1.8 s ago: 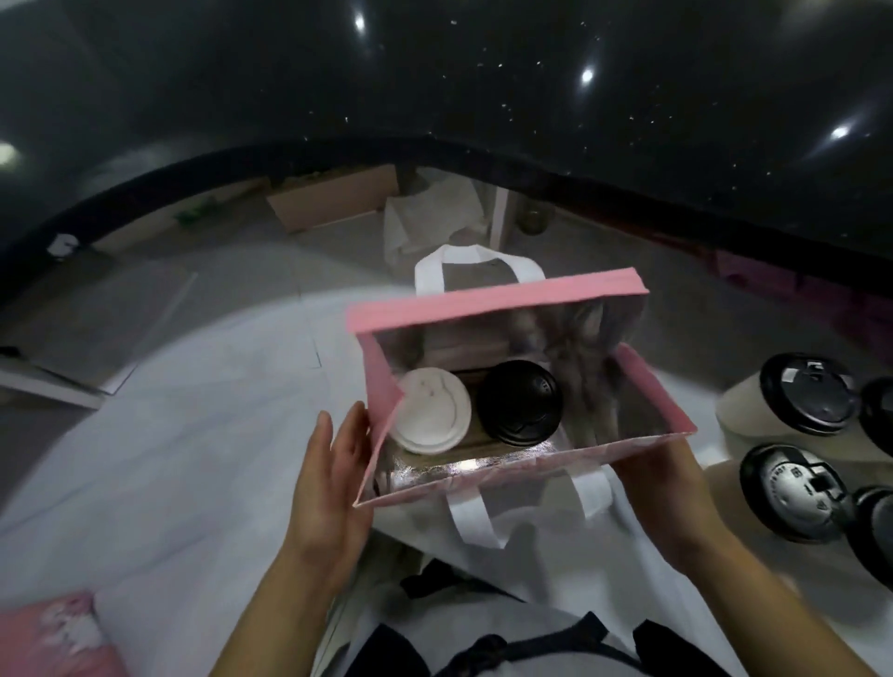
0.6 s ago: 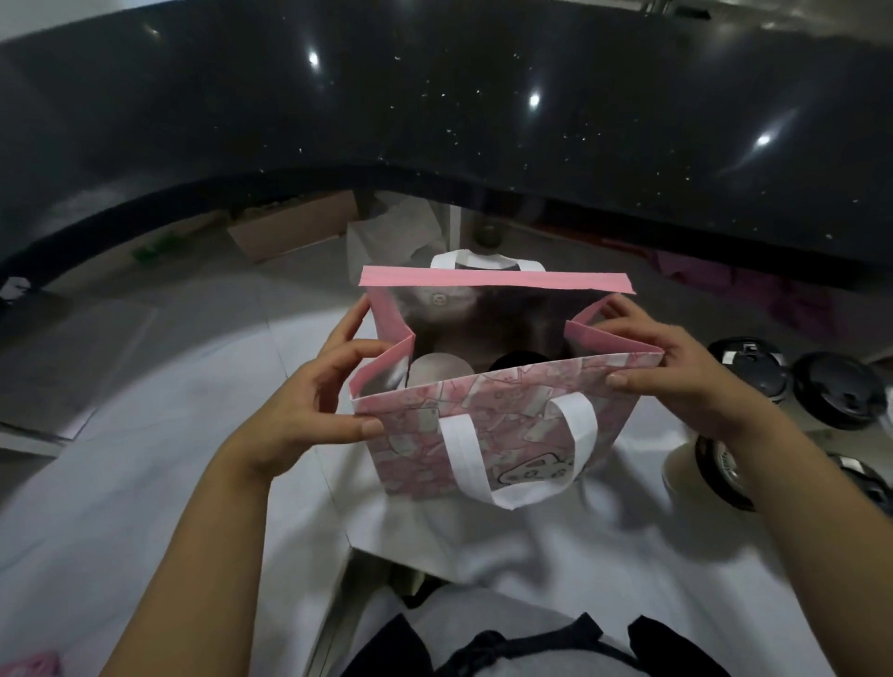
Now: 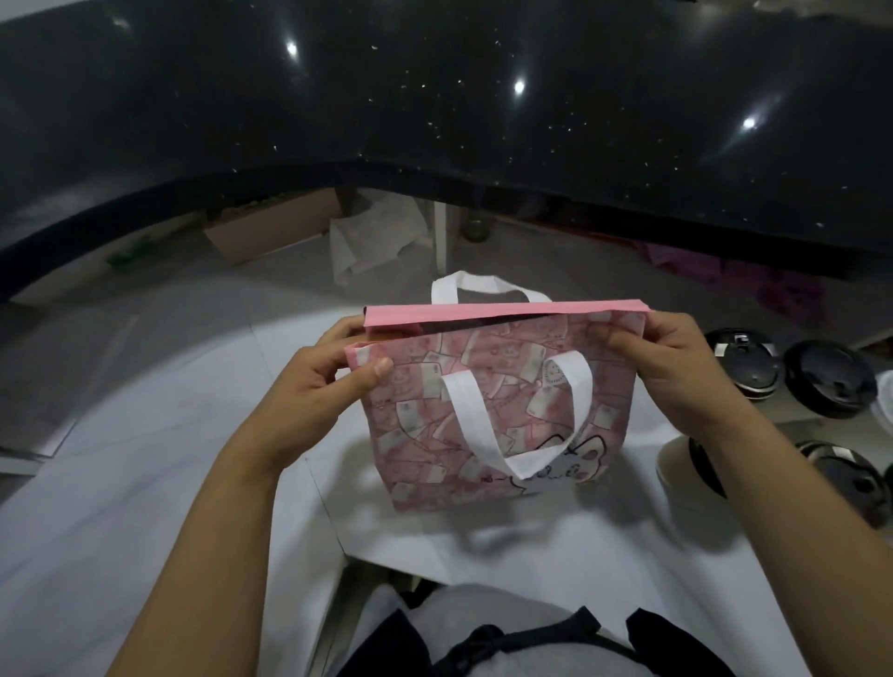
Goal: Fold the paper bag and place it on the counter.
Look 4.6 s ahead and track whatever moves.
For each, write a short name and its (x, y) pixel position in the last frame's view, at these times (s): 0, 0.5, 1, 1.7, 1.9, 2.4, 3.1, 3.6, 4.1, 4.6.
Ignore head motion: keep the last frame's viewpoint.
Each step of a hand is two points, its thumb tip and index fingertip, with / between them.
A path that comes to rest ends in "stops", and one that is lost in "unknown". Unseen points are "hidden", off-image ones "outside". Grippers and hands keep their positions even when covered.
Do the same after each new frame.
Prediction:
pink cat-print bag with white handles: (500, 402) (496, 389) (519, 402) (523, 454) (520, 462) (521, 468) (512, 422) (515, 421) (518, 437) (521, 424)
left hand: (396, 353)/(415, 346) (430, 438)/(414, 364) (440, 434)/(429, 363) (420, 344)/(419, 325) (405, 342)/(375, 323) (400, 361)/(421, 361) (381, 376)/(398, 353) (493, 387)/(511, 356) (547, 372)/(540, 367) (449, 356)/(459, 348)
right hand: (596, 334)/(578, 318) (599, 376)/(593, 335) (629, 376)/(599, 359) (616, 349)/(618, 331) (621, 347)/(656, 318) (634, 367)/(620, 364) (659, 396)/(654, 367) (544, 408)/(542, 381) (545, 393)/(532, 389) (644, 421)/(641, 415)

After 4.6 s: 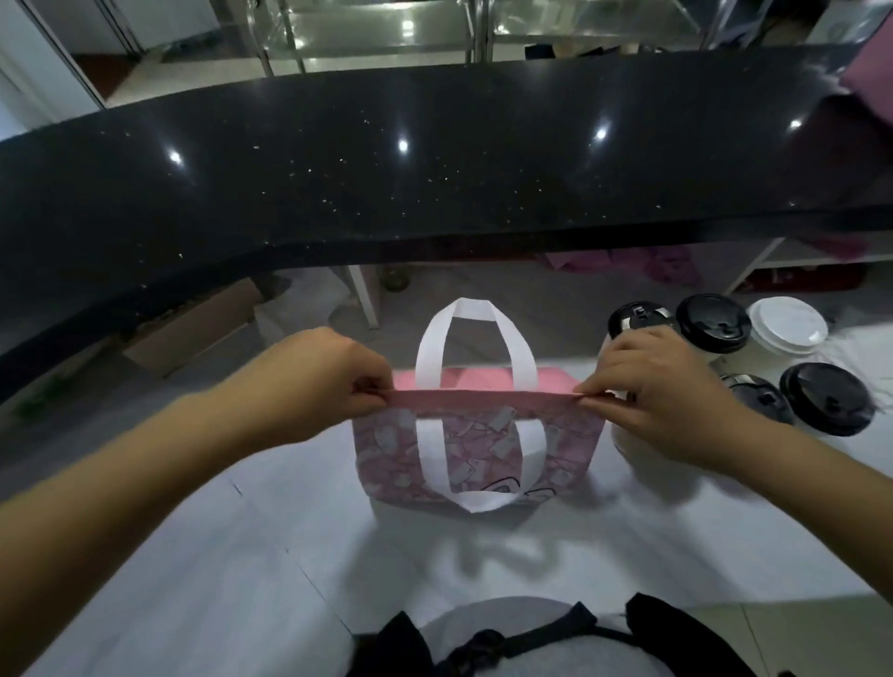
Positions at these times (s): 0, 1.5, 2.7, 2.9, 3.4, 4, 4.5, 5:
pink cat-print bag with white handles: (477, 440) (434, 439) (666, 514) outside outside outside outside outside
left hand: (395, 398)/(403, 389) (374, 472)/(395, 461) (538, 529)/(573, 511) (685, 557)/(716, 537) outside outside/(870, 89) (755, 77)/(739, 64) (754, 62)/(748, 53)
right hand: (577, 403)/(575, 398) (489, 420)/(479, 412) (758, 500)/(679, 430) outside outside outside outside outside

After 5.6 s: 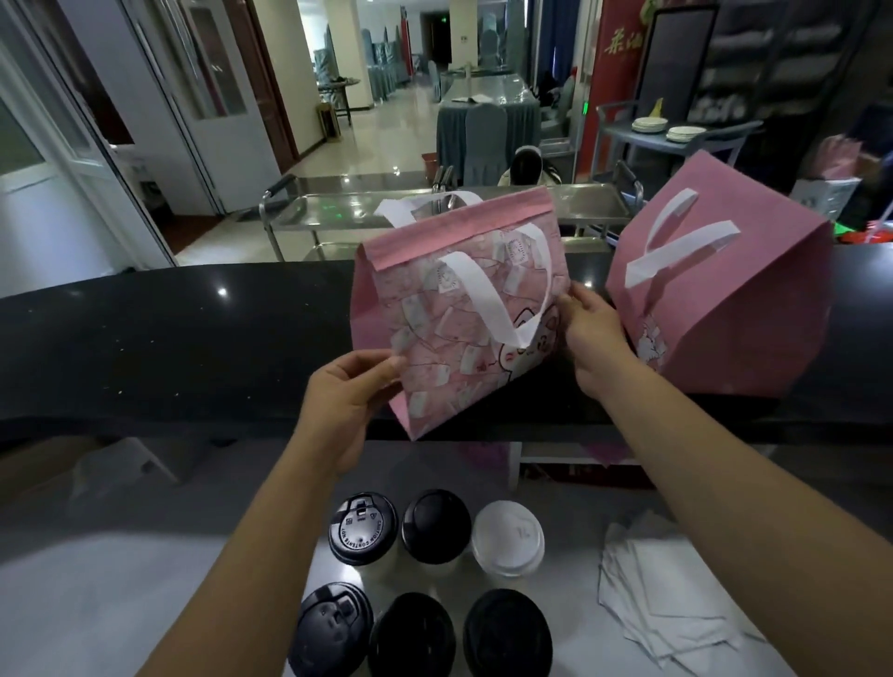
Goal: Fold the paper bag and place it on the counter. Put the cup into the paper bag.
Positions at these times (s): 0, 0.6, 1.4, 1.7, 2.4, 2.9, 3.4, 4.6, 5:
pink cat-print bag with white handles: (463, 310) (469, 320) (546, 304) (561, 295) (578, 286) (538, 287) stops
left hand: (403, 367)/(404, 362) (394, 343)/(388, 328) (519, 402)/(484, 340) (524, 379)/(497, 316) (562, 334)/(518, 292) (548, 382)/(499, 327) outside unknown
right hand: (551, 294)/(544, 283) (462, 371)/(504, 395) (634, 354)/(638, 373) (620, 367)/(643, 346) (623, 357)/(637, 340) (609, 416)/(644, 373) outside/(372, 622) unknown

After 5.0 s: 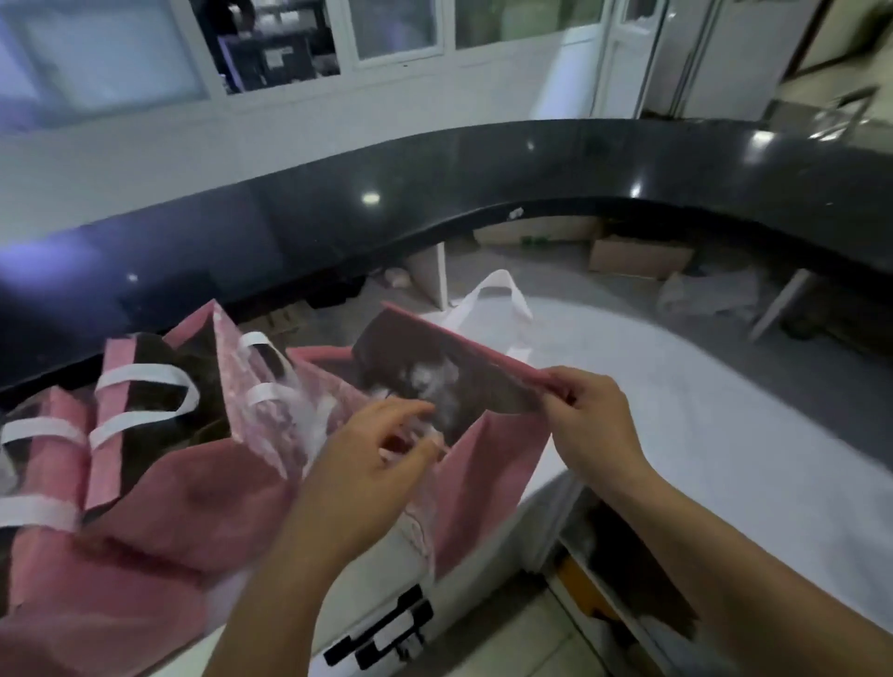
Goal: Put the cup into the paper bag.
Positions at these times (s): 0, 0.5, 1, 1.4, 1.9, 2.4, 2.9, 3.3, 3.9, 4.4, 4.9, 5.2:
pink cat-print bag with white handles: (440, 433) (843, 480) outside outside outside outside outside outside outside outside outside outside
white paper cup with black lid: outside outside outside outside outside outside outside outside (892, 455) (876, 466) (889, 465) outside
left hand: (445, 429)/(448, 400) (783, 372)/(779, 372) outside outside outside outside outside outside (873, 349)/outside (882, 353)/outside outside outside
right hand: (548, 389)/(517, 381) outside outside outside outside outside outside outside outside (892, 470)/(880, 435) outside/(878, 412) outside

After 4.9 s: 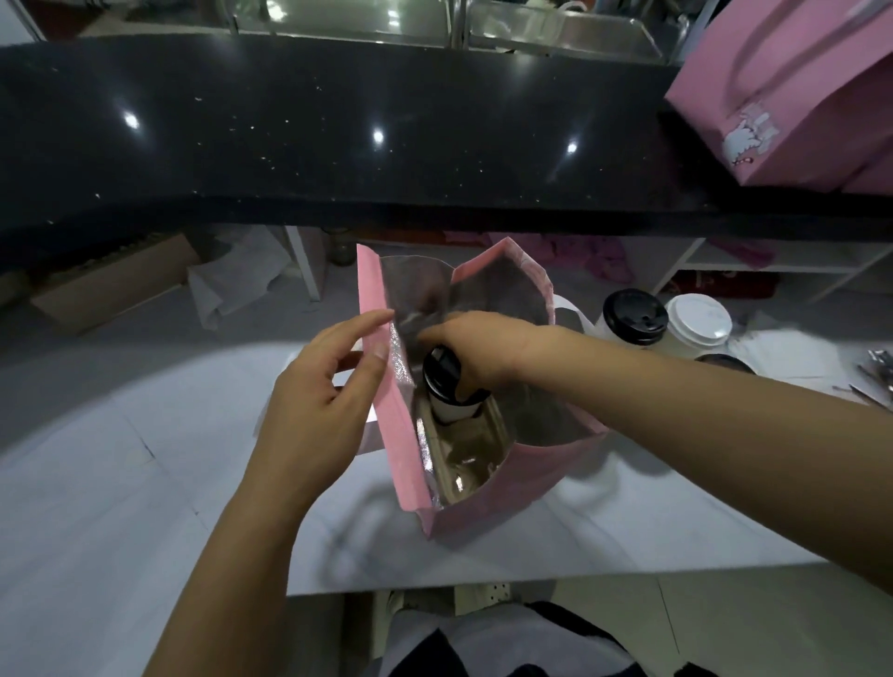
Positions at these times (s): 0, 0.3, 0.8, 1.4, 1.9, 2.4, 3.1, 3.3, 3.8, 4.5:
pink cat-print bag with white handles: (477, 398) (476, 388) (486, 379) (486, 379) (505, 380) (499, 384) (476, 382) (476, 377) (484, 373) (475, 370)
beige paper cup with black lid: (587, 391) (587, 391) (587, 391) (570, 401) (642, 268) (578, 338) (475, 450) (474, 456) (477, 453) (473, 445)
left hand: (377, 340)/(394, 308) (388, 347)/(403, 321) (453, 448)/(471, 397) (493, 461)/(476, 376) (564, 498)/(456, 360) (557, 521)/(468, 370) (521, 521)/(436, 387) (518, 519)/(435, 387) (509, 511)/(427, 374) (503, 507)/(424, 367)
right hand: (457, 391)/(419, 344) (529, 284)/(514, 264) (595, 407)/(598, 331) (579, 430)/(550, 357) (645, 316)/(635, 232) unknown

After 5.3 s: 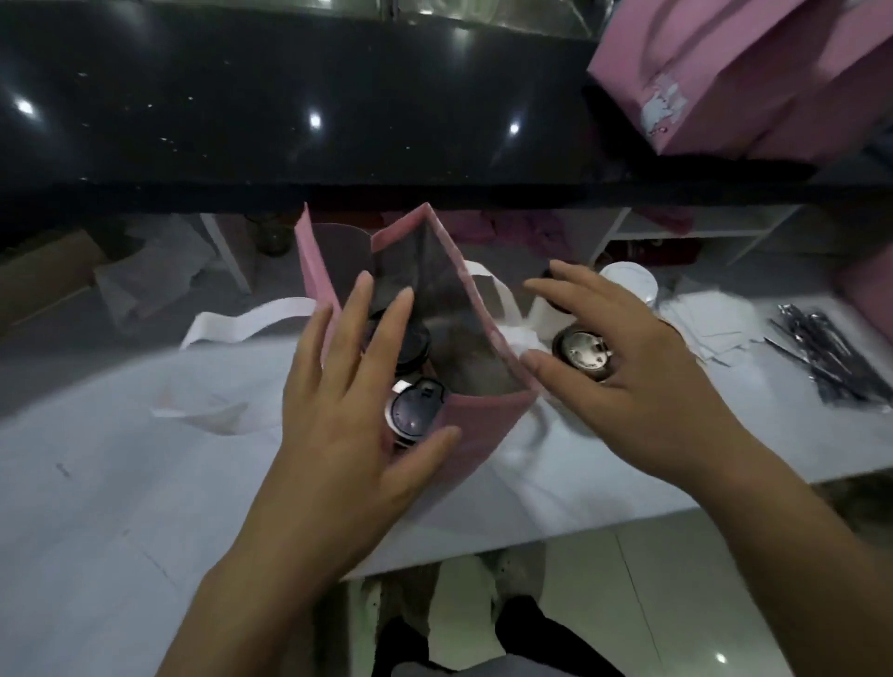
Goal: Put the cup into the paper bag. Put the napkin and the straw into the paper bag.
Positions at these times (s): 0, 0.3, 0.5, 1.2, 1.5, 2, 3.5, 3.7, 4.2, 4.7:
white paper napkin: hidden hidden hidden (794, 327) (753, 312) (755, 293) outside outside outside outside
left hand: (466, 430)/(414, 287) (724, 516)/(690, 380) (809, 546)/(791, 438) (815, 401)/(785, 353) (740, 315)/(722, 294) (739, 297)/(740, 287) outside outside outside outside
right hand: (530, 361)/(530, 286) (723, 472)/(726, 410) (798, 499)/(793, 438) outside outside outside outside outside outside outside

